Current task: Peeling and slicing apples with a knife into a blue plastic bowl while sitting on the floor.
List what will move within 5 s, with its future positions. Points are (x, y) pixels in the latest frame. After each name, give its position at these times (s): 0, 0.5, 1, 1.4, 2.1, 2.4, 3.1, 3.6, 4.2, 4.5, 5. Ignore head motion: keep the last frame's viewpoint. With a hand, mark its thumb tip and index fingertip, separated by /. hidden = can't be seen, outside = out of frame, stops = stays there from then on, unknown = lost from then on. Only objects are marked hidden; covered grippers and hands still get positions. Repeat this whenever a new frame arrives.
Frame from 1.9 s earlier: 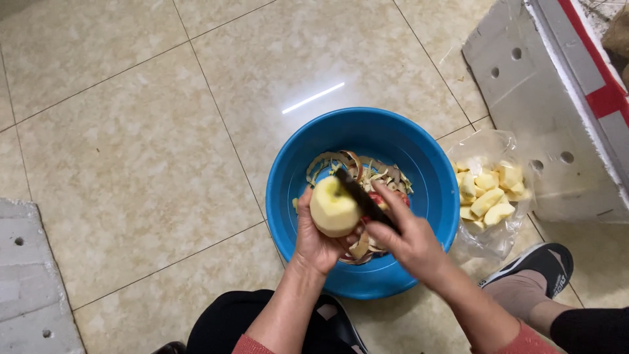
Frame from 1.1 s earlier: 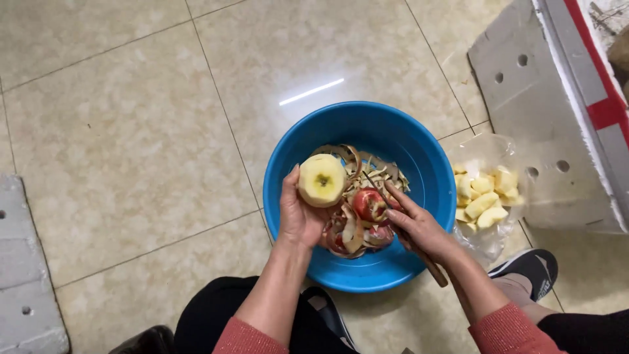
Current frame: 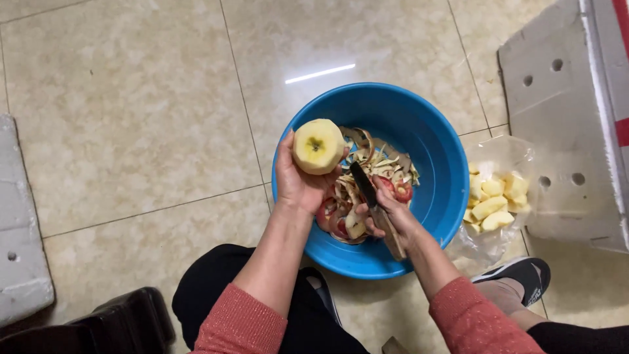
wooden-handled knife: (377, 210) (384, 206) (366, 198) (359, 193) (391, 210) (426, 204) (427, 244) (417, 235) (416, 232) (414, 234) (404, 237)
peeled apple: (318, 147) (328, 201) (332, 227) (334, 230) (338, 223) (335, 205) (392, 197) (389, 191) (398, 197) (399, 201) (393, 202)
red apple: (383, 188) (367, 192) hidden hidden (353, 184) (439, 207) stops
pile of apple peels: (358, 192) (359, 187) (351, 190) (348, 185) (349, 182) (354, 187) (350, 176) stops
left hand: (290, 125)/(311, 132) (327, 177)/(330, 183) (347, 218)/(340, 208) (352, 222)/(338, 196) (352, 212)/(338, 193) (348, 189)/(338, 183) (374, 170)/(382, 168) (357, 155)/(379, 166) (401, 192)/(382, 158) (412, 211)/(381, 151) (397, 211)/(367, 152)
right hand: (380, 190)/(378, 175) (383, 196)/(387, 174) (358, 193)/(356, 162) (344, 184)/(341, 162) (380, 203)/(369, 180) (420, 203)/(415, 174) (437, 241)/(423, 188) (422, 232)/(423, 179) (415, 227)/(429, 180) (411, 235)/(428, 183) (404, 235)/(423, 180)

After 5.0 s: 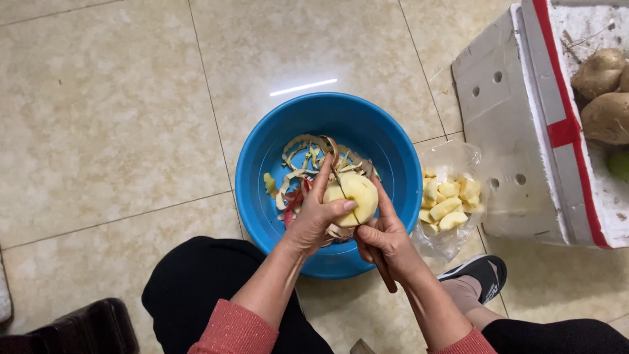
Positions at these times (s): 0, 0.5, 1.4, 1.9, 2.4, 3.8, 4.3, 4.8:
wooden-handled knife: (363, 230) (373, 240) (382, 217) (404, 204) (362, 223) (352, 216) stops
peeled apple: (351, 199) (346, 188) (345, 195) (321, 184) (316, 184) (319, 176) (328, 186) (332, 189)
left hand: (353, 205)/(328, 155) (357, 225)/(304, 142) (358, 239)/(299, 143) (306, 188)/(285, 152) (310, 186)/(277, 152) (314, 179)/(281, 148) (331, 188)/(292, 146) (339, 198)/(292, 147)
right hand: (361, 228)/(378, 178) (376, 263)/(391, 183) (377, 227)/(372, 191) (407, 190)/(397, 166) (363, 216)/(357, 172) (354, 207)/(346, 167) (346, 207)/(350, 164) (347, 206)/(350, 166)

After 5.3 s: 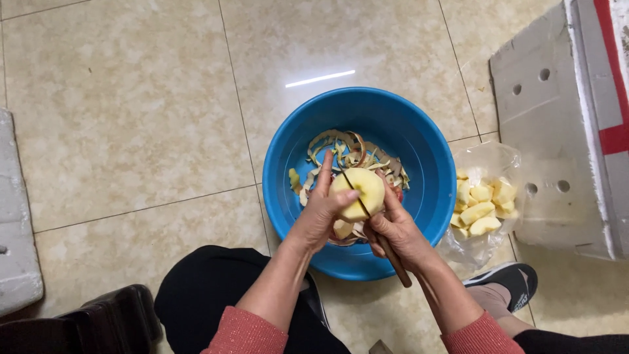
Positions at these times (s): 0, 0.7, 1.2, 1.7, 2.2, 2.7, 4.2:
wooden-handled knife: (374, 225) (413, 205) (408, 212) (418, 200) (414, 200) (385, 224) (390, 225)
peeled apple: (358, 194) (336, 196) (327, 183) (327, 177) (332, 181) (358, 182) (372, 186)
peeled apple half: hidden (421, 162) (391, 190) (399, 186) stops
left hand: (355, 194)/(326, 153) (336, 189)/(329, 147) (298, 158)/(327, 158) (297, 153)/(328, 156) (304, 153)/(335, 159) (329, 155)/(358, 165) (356, 180)/(362, 164)
right hand: (373, 214)/(378, 170) (424, 183)/(415, 168) (406, 186)/(407, 184) (410, 214)/(413, 166) (390, 206)/(417, 161) (392, 228)/(385, 169) (390, 216)/(400, 167)

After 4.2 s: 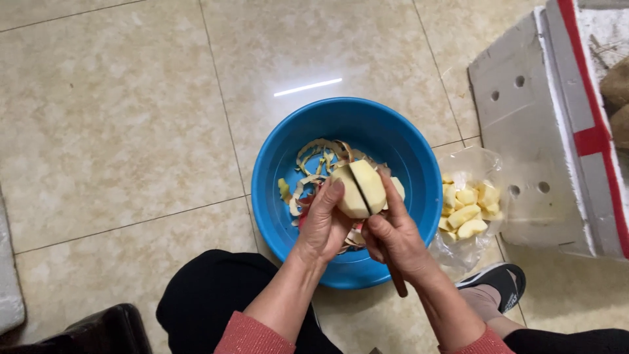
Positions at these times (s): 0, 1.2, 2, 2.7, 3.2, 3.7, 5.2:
wooden-handled knife: (376, 226) (375, 216) (346, 210) (347, 215) (379, 206) (366, 210) (339, 219)
peeled apple: (358, 189) (316, 175) (326, 179) (327, 186) (306, 177) (308, 182) (317, 182)
peeled apple slice: hidden hidden hidden hidden (383, 173) hidden (381, 192)
left hand: (341, 184)/(347, 168) (295, 166)/(302, 163) (313, 170)/(320, 159) (335, 183)/(327, 172) (293, 167)/(298, 163) (297, 168)/(311, 168) (306, 167)/(324, 154)
right hand: (376, 217)/(384, 170) (379, 202)/(371, 170) (343, 201)/(347, 162) (345, 201)/(351, 166) (382, 178)/(373, 167) (369, 206)/(363, 164) (333, 232)/(330, 187)

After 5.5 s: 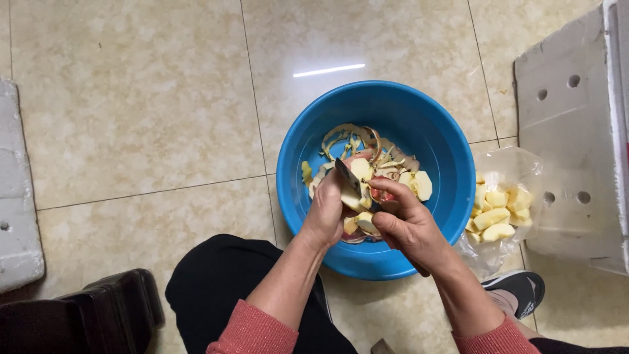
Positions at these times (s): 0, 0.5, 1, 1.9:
wooden-handled knife: (375, 209) (399, 216) (401, 221) (395, 218)
peeled apple: (357, 179) (370, 176) (370, 184) (372, 189)
left hand: (348, 161)/(369, 148) (373, 195)/(368, 150) (376, 195)/(377, 163) (378, 203)/(370, 180)
right hand: (376, 216)/(372, 179) (389, 225)/(402, 169) (376, 227)/(391, 174) (393, 209)/(393, 174)

